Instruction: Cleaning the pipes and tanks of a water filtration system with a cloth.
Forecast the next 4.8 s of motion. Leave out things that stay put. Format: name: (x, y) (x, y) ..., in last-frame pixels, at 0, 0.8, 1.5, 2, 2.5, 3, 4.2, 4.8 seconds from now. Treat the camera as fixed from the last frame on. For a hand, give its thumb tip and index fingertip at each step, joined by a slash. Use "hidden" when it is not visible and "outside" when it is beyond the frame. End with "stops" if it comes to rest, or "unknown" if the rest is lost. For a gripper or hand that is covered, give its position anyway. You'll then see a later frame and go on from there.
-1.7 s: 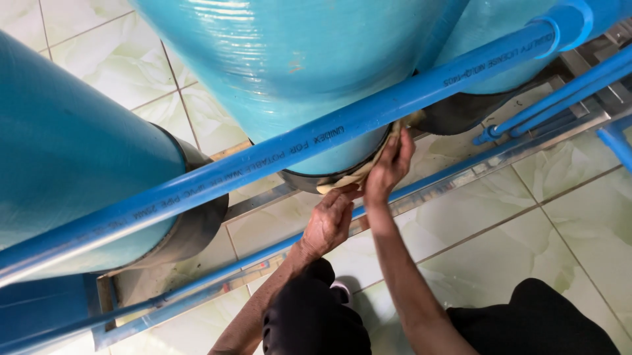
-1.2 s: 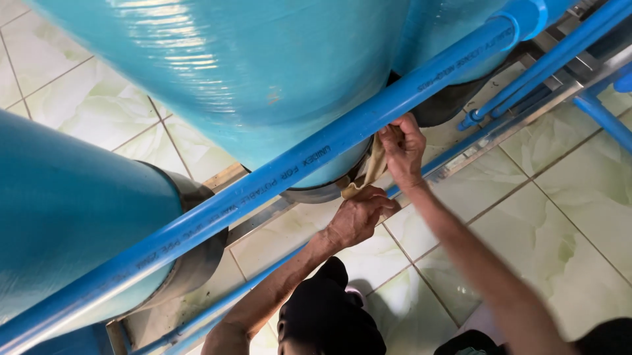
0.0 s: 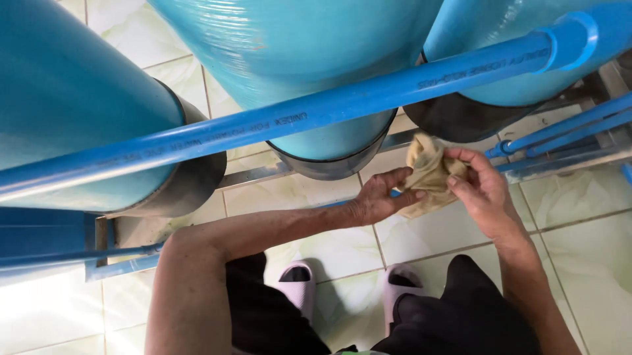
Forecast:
yellow cleaning cloth: (428, 176) (392, 163) (398, 129) (396, 136) (361, 163) (280, 210) (232, 157) (209, 123)
left hand: (422, 198)/(411, 172) (364, 187)/(361, 173) (398, 146)/(401, 134) (377, 175)/(377, 160) (345, 198)/(347, 185) (251, 221)/(260, 209) (254, 163)/(237, 153) (213, 133)/(217, 117)
right hand: (448, 183)/(446, 159) (406, 174)/(401, 155) (404, 100)/(406, 103) (391, 132)/(394, 121) (356, 158)/(359, 153) (297, 203)/(293, 200) (272, 243)/(258, 235) (235, 221)/(220, 217)

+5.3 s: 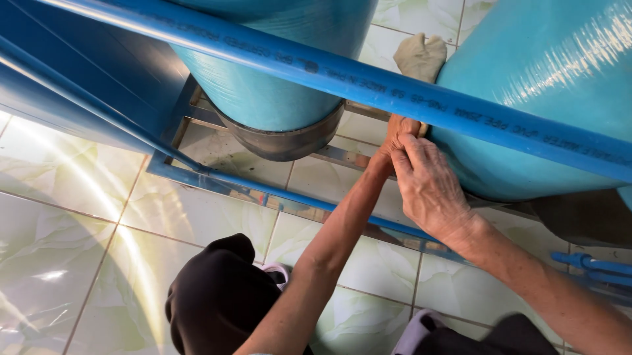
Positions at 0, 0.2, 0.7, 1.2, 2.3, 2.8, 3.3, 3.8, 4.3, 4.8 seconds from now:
yellow cleaning cloth: (420, 71) (411, 119) (420, 82) (456, 117) (407, 149) (347, 148) (341, 152) (358, 176) (321, 157) (355, 173)
left hand: (421, 118)/(416, 123) (424, 156)/(424, 141) (421, 134)/(423, 119) (477, 152)/(468, 118) (414, 163)/(409, 149) (384, 170)/(376, 147) (359, 169)/(352, 147) (375, 187)/(365, 171) (339, 151)/(325, 148) (361, 178)/(359, 166)
right hand: (402, 173)/(394, 149) (399, 173)/(393, 157) (396, 189)/(394, 168) (416, 242)/(395, 215) (398, 199)/(389, 177) (416, 225)/(404, 207) (411, 232)/(400, 215) (398, 258)/(383, 246) (447, 269)/(428, 253) (382, 199)/(368, 193)

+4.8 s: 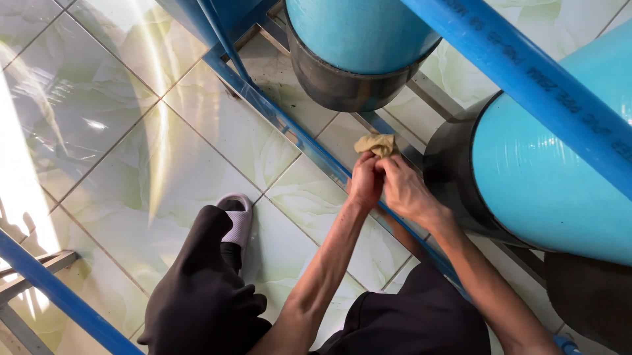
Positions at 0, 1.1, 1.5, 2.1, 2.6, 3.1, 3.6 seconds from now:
yellow cleaning cloth: (376, 146) (380, 153) (381, 118) (391, 118) (401, 154) (430, 115) (438, 128)
left hand: (379, 156)/(383, 145) (389, 163)/(393, 155) (401, 145)/(389, 117) (397, 144)/(403, 123) (388, 151)/(403, 149) (439, 123)/(444, 114) (451, 147)/(451, 124)
right hand: (388, 178)/(378, 166) (398, 178)/(397, 156) (396, 188)/(402, 162) (393, 163)/(403, 133) (416, 208)/(410, 194) (426, 208)/(438, 178) (431, 223)/(434, 197)

